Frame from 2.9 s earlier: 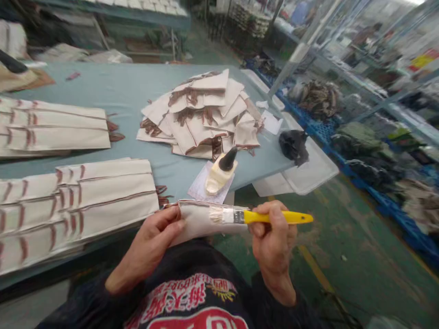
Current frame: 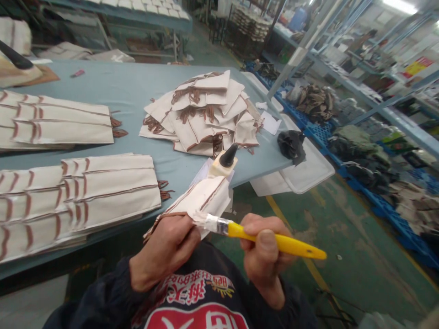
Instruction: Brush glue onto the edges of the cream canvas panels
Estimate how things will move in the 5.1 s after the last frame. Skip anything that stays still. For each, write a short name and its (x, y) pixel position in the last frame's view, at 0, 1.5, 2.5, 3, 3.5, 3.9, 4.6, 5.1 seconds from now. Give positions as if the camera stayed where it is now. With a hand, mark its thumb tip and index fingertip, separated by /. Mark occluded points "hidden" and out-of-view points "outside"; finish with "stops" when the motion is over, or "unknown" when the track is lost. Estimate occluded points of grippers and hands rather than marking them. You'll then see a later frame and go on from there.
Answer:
yellow-handled glue brush: (255, 237) (256, 180) (249, 188) (256, 198) (249, 213) (272, 212) (253, 231) (244, 224)
cream canvas panel with brown trim: (199, 205) (205, 205) (211, 199) (211, 219) (204, 221) (195, 203) stops
left hand: (195, 224)/(193, 243) (194, 230)/(197, 246) (203, 202)/(202, 212) (200, 204)/(197, 218) (195, 209)/(195, 222) (194, 222)/(191, 239) (191, 219)/(197, 225) (190, 221)/(200, 222)
right hand: (261, 228)/(243, 234) (257, 174)/(245, 177) (242, 184)/(235, 180) (249, 197)/(235, 199) (238, 203)/(228, 206) (262, 204)/(250, 208) (229, 221)/(222, 233) (241, 214)/(229, 223)

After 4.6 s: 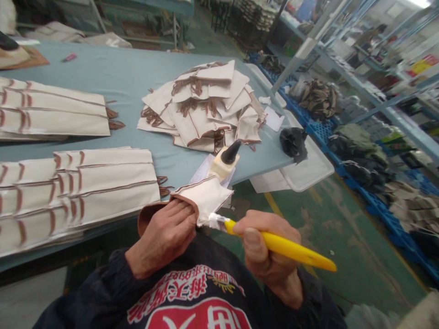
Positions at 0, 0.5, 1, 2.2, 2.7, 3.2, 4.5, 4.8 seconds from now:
yellow-handled glue brush: (264, 239) (253, 230) (235, 179) hidden hidden (261, 200) (266, 226) (270, 220)
cream canvas panel with brown trim: (197, 200) (197, 200) (213, 220) (219, 216) (216, 221) (220, 217) (205, 203) (208, 203)
left hand: (193, 221)/(199, 227) (192, 222)/(202, 223) (200, 240)/(201, 257) (202, 204)/(188, 220) (204, 206)/(189, 222) (210, 216)/(208, 225) (204, 224)/(205, 234) (206, 225)/(206, 236)
right hand: (237, 228)/(229, 240) (250, 219)/(236, 228) (229, 177)/(222, 175) unknown

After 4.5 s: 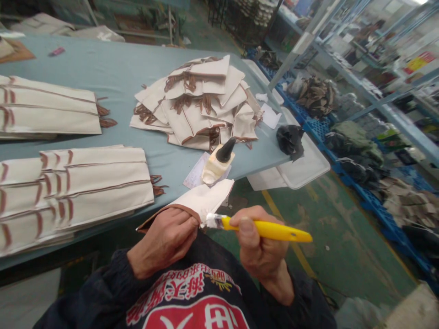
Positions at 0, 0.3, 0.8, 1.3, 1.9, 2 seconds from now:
yellow-handled glue brush: (255, 228) (260, 221) (262, 212) (283, 209) (274, 201) (279, 180)
cream canvas panel with brown trim: (197, 203) (199, 203) (203, 204) (211, 204) (229, 222) (235, 215)
left hand: (195, 226)/(196, 236) (197, 226)/(197, 237) (203, 225)/(203, 235) (202, 217)/(200, 237) (192, 227)/(185, 198) (170, 210)/(171, 173)
right hand: (240, 221)/(231, 231) (243, 218)/(233, 226) (254, 207)/(244, 215) (286, 202)/(271, 207) (262, 197)/(253, 193) (274, 180)/(258, 180)

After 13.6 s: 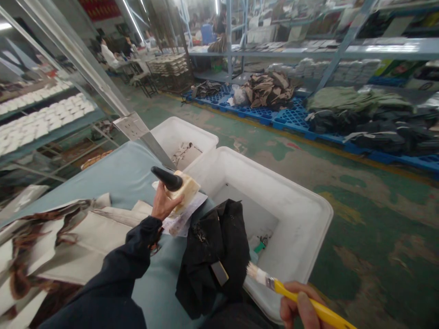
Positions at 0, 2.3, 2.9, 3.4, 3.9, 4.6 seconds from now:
yellow-handled glue brush: hidden hidden (171, 238) (168, 234) (159, 238) (167, 235)
cream glue pot with black cone: (179, 190) (172, 217) (172, 217) (172, 217) (172, 217) (168, 217)
pale patterned mat: (182, 212) (164, 239) stops
left hand: (183, 194)/(171, 179) (129, 232)/(135, 230) (152, 251)/(151, 245) (151, 258)/(153, 250) (168, 239)/(169, 231) (167, 237)/(169, 229)

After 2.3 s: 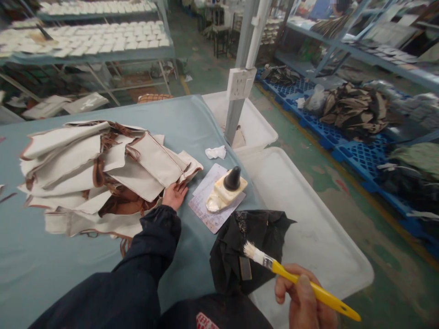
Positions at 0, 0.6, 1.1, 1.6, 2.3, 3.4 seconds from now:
yellow-handled glue brush: hidden (238, 213) (218, 203) (214, 203) (214, 202) hidden
left hand: (177, 178)/(180, 178) (194, 206)/(192, 200) (196, 213)/(197, 207) (215, 207)/(217, 199) (215, 204)/(217, 198) (191, 250)/(193, 241)

